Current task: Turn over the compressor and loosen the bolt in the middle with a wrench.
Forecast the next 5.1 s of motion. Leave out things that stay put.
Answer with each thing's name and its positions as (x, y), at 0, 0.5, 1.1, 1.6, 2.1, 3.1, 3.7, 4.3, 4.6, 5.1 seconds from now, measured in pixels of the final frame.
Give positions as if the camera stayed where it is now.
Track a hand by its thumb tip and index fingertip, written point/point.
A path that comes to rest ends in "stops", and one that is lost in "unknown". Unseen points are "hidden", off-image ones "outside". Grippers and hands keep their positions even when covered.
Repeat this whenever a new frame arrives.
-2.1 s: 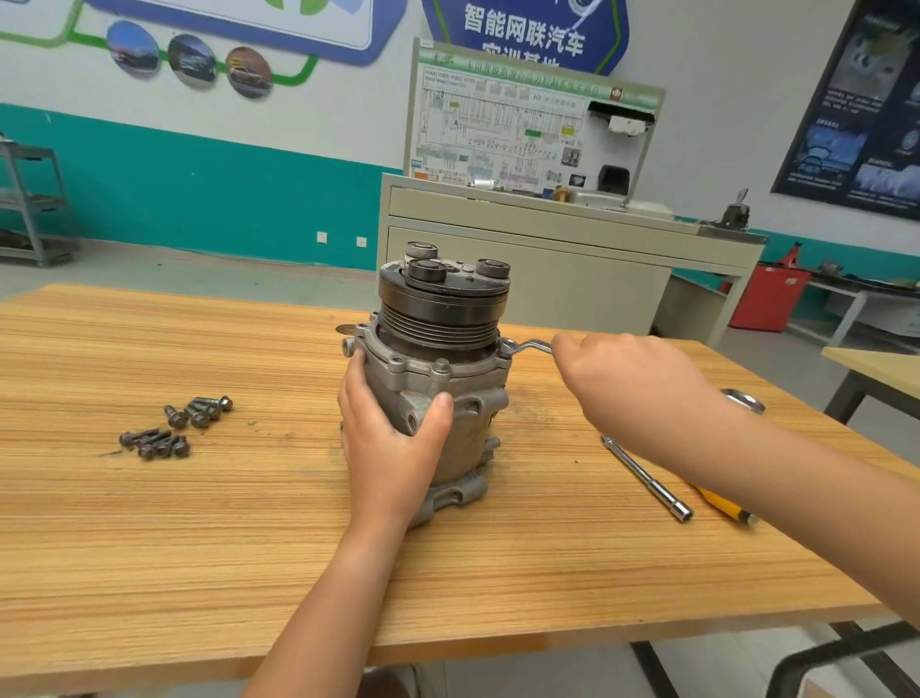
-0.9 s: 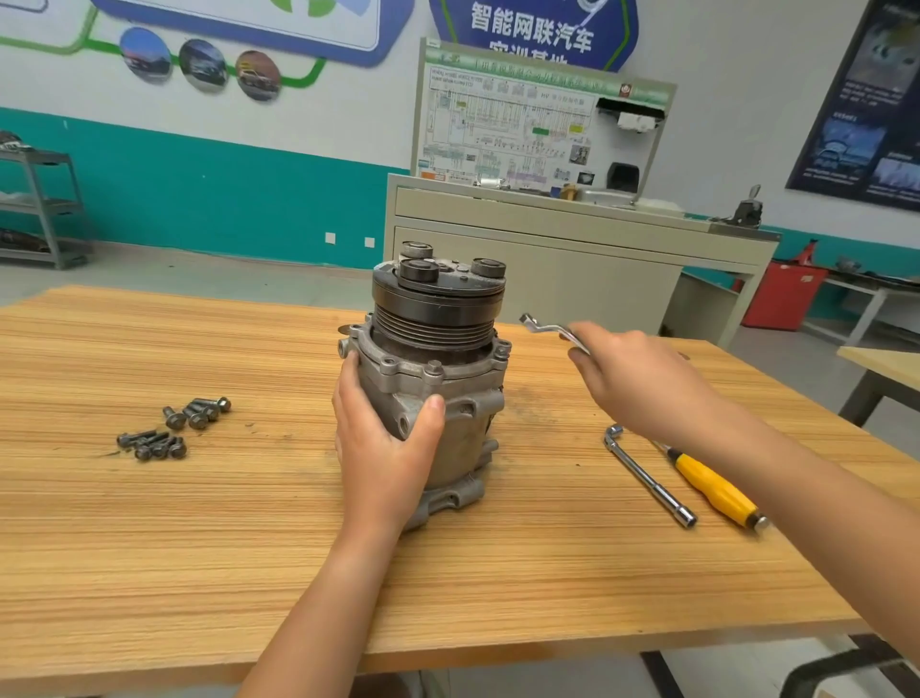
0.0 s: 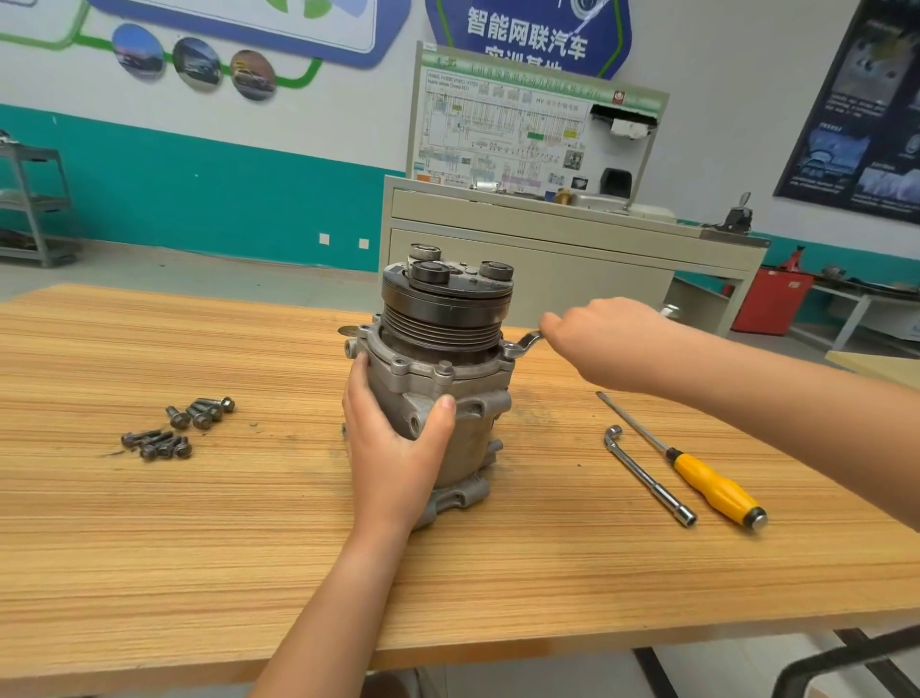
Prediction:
silver offset ring wrench: (589, 325) (608, 297) (613, 377) (605, 338) (592, 305) (608, 375) (603, 358) (604, 333) (519, 311) (595, 353)
right hand: (574, 331)/(550, 323) (588, 300)/(575, 261) (578, 365)/(550, 340) (589, 337)/(553, 320) (560, 292)/(557, 277) (559, 364)/(549, 344) (559, 356)/(572, 349) (599, 336)/(571, 324) (537, 323)/(514, 311) (574, 343)/(547, 308)

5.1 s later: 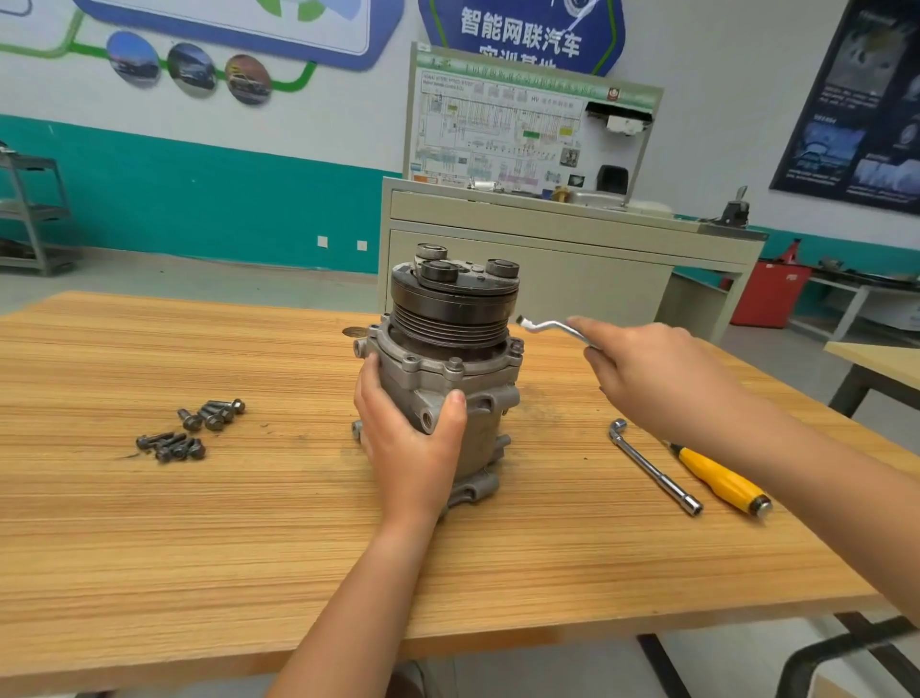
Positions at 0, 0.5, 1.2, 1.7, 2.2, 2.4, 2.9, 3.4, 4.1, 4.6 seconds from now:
silver offset ring wrench: (601, 347) (630, 353) (609, 281) (613, 374) (603, 330) (521, 313) (613, 361) (629, 361) (520, 307) (618, 372)
right hand: (581, 338)/(553, 304) (569, 351)/(544, 319) (581, 284)/(572, 261) (589, 353)/(563, 343) (591, 326)/(572, 320) (528, 309)/(498, 295) (597, 357)/(565, 332) (601, 355)/(569, 334) (529, 305)/(518, 299) (582, 351)/(581, 359)

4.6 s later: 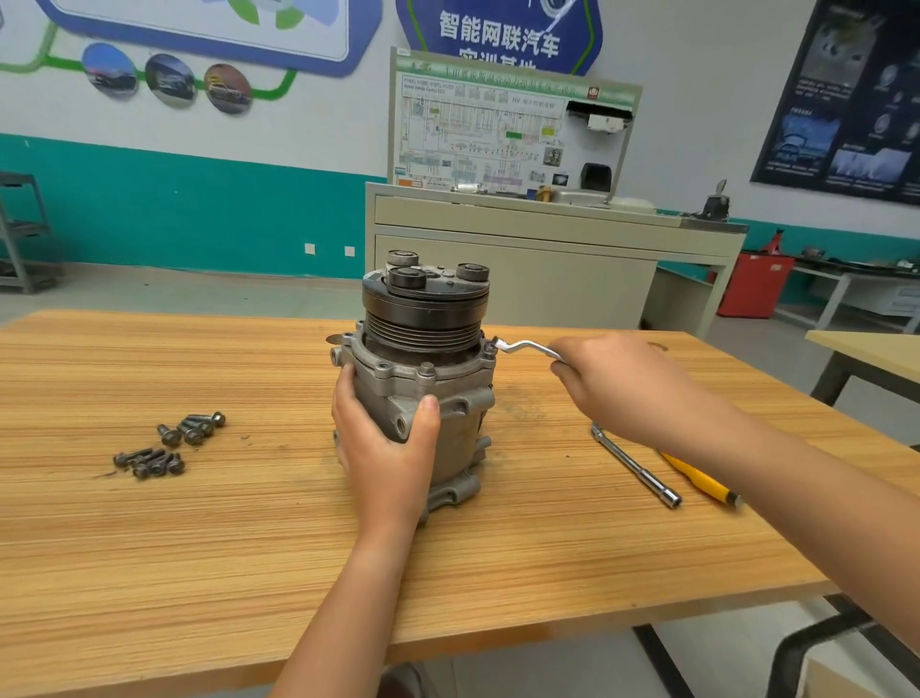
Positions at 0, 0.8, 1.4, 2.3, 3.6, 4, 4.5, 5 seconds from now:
silver offset ring wrench: (589, 370) (501, 301) (575, 368) (547, 307) (587, 342) (496, 306) (578, 367) (589, 361)
right hand: (553, 351)/(554, 359) (516, 302)/(481, 292) (547, 356)/(543, 368) (545, 314)/(529, 314) (564, 336)/(542, 324) (521, 314)/(498, 307) (565, 364)/(532, 336) (564, 346)/(512, 306)

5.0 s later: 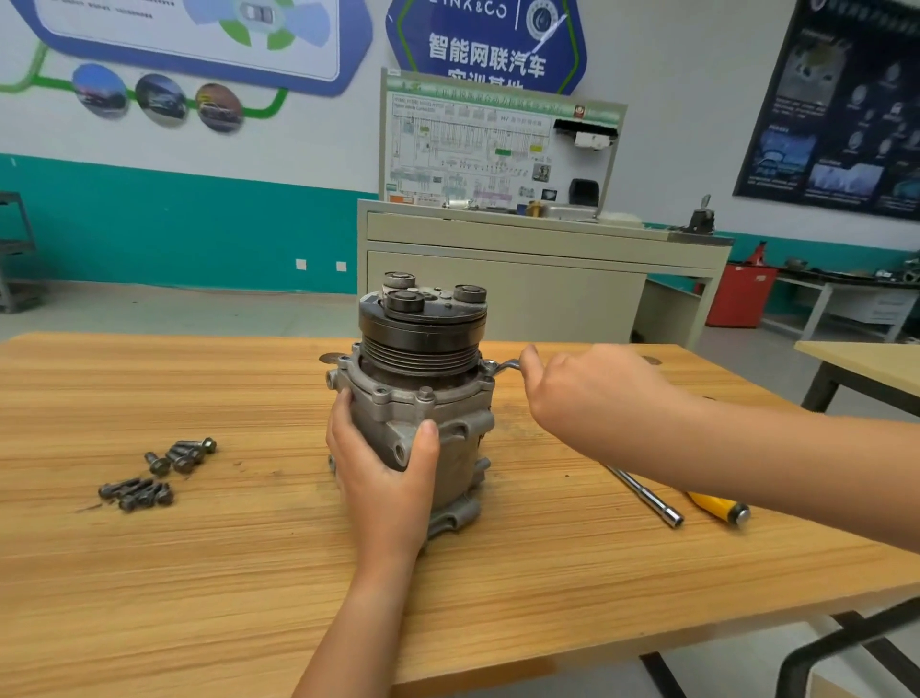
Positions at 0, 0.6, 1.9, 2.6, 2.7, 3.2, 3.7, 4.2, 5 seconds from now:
silver offset ring wrench: (589, 381) (508, 329) (576, 366) (573, 356) (573, 344) (577, 309) (586, 373) (536, 328) (585, 379)
right hand: (563, 366)/(510, 327) (518, 331)/(498, 324) (544, 373)/(555, 367) (531, 370)/(550, 361) (546, 352)/(551, 351) (546, 298)/(538, 305) (558, 370)/(541, 363) (539, 335)/(528, 338) (563, 372)/(541, 370)

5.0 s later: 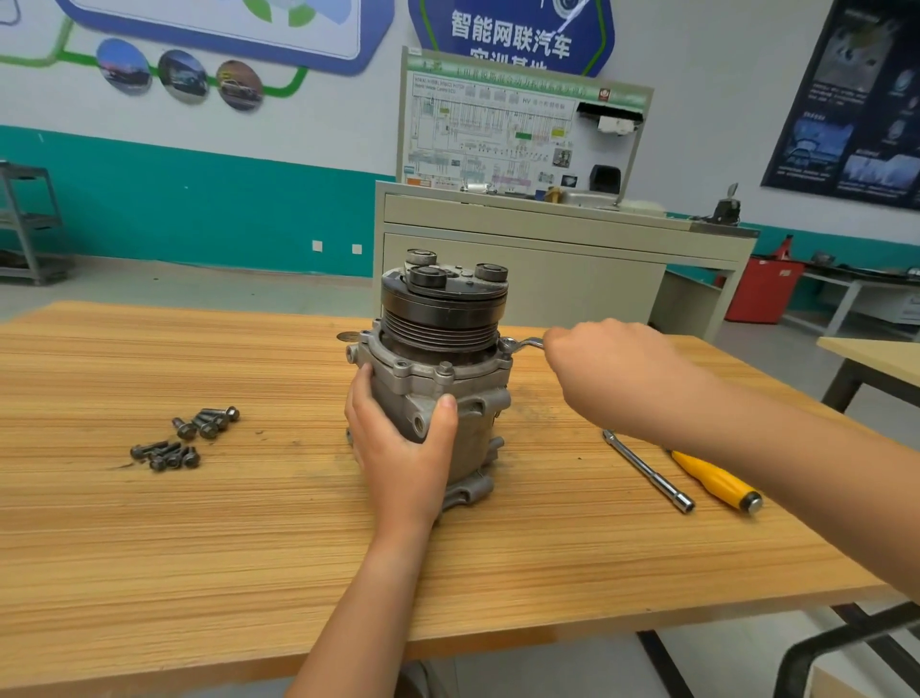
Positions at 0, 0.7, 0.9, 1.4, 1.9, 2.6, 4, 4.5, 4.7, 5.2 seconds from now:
silver offset ring wrench: (604, 361) (527, 310) (606, 332) (562, 387) (593, 372) (595, 381) (608, 384) (567, 345) (548, 342) (608, 358)
left hand: (448, 398)/(369, 355) (448, 398)/(369, 355) (449, 400)/(373, 353) (455, 410)/(385, 357) (509, 410)/(410, 372) (448, 391)/(364, 340) (449, 357)/(391, 321) (459, 358)/(394, 320) (459, 361)/(394, 322) (421, 354)/(383, 312)
right hand: (582, 354)/(560, 352) (530, 311)/(509, 296) (561, 310)/(555, 307) (540, 378)/(485, 335) (561, 375)/(507, 329) (561, 370)/(525, 330) (584, 373)/(545, 350) (577, 343)/(552, 329) (552, 342)/(542, 332) (582, 348)/(551, 321)

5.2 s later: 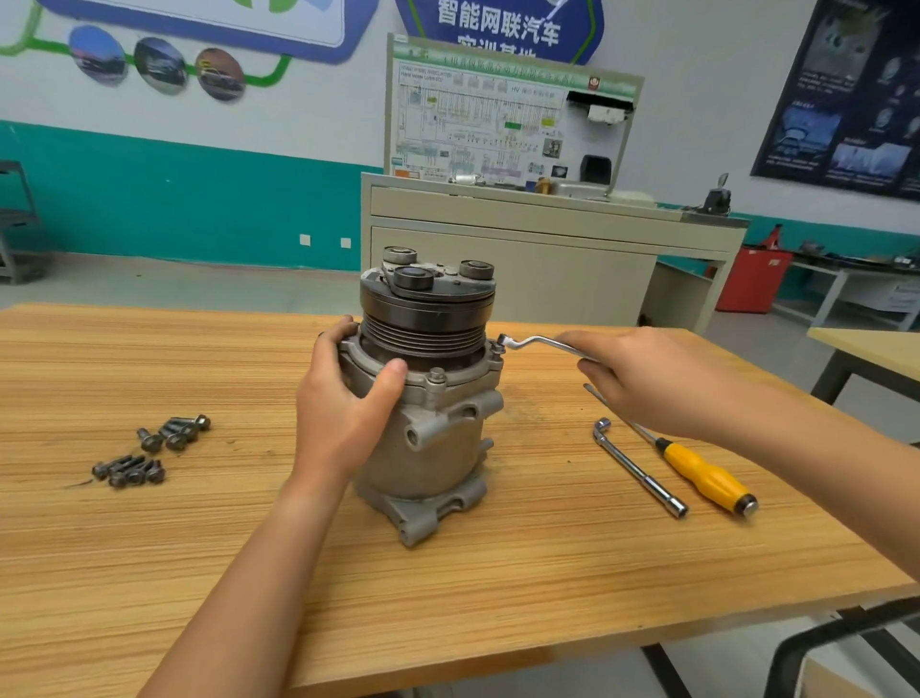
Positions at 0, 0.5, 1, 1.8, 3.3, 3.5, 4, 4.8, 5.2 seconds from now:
silver offset ring wrench: (597, 360) (614, 354) (497, 319) (613, 358) (500, 318) (573, 294) (606, 374) (572, 263) (631, 370)
right hand: (568, 350)/(536, 322) (569, 358)/(553, 332) (511, 311)/(504, 320) (586, 348)/(569, 348) (515, 312)/(492, 304) (559, 300)/(557, 306) (576, 362)/(543, 315) (549, 265)/(542, 248) (610, 363)/(568, 327)

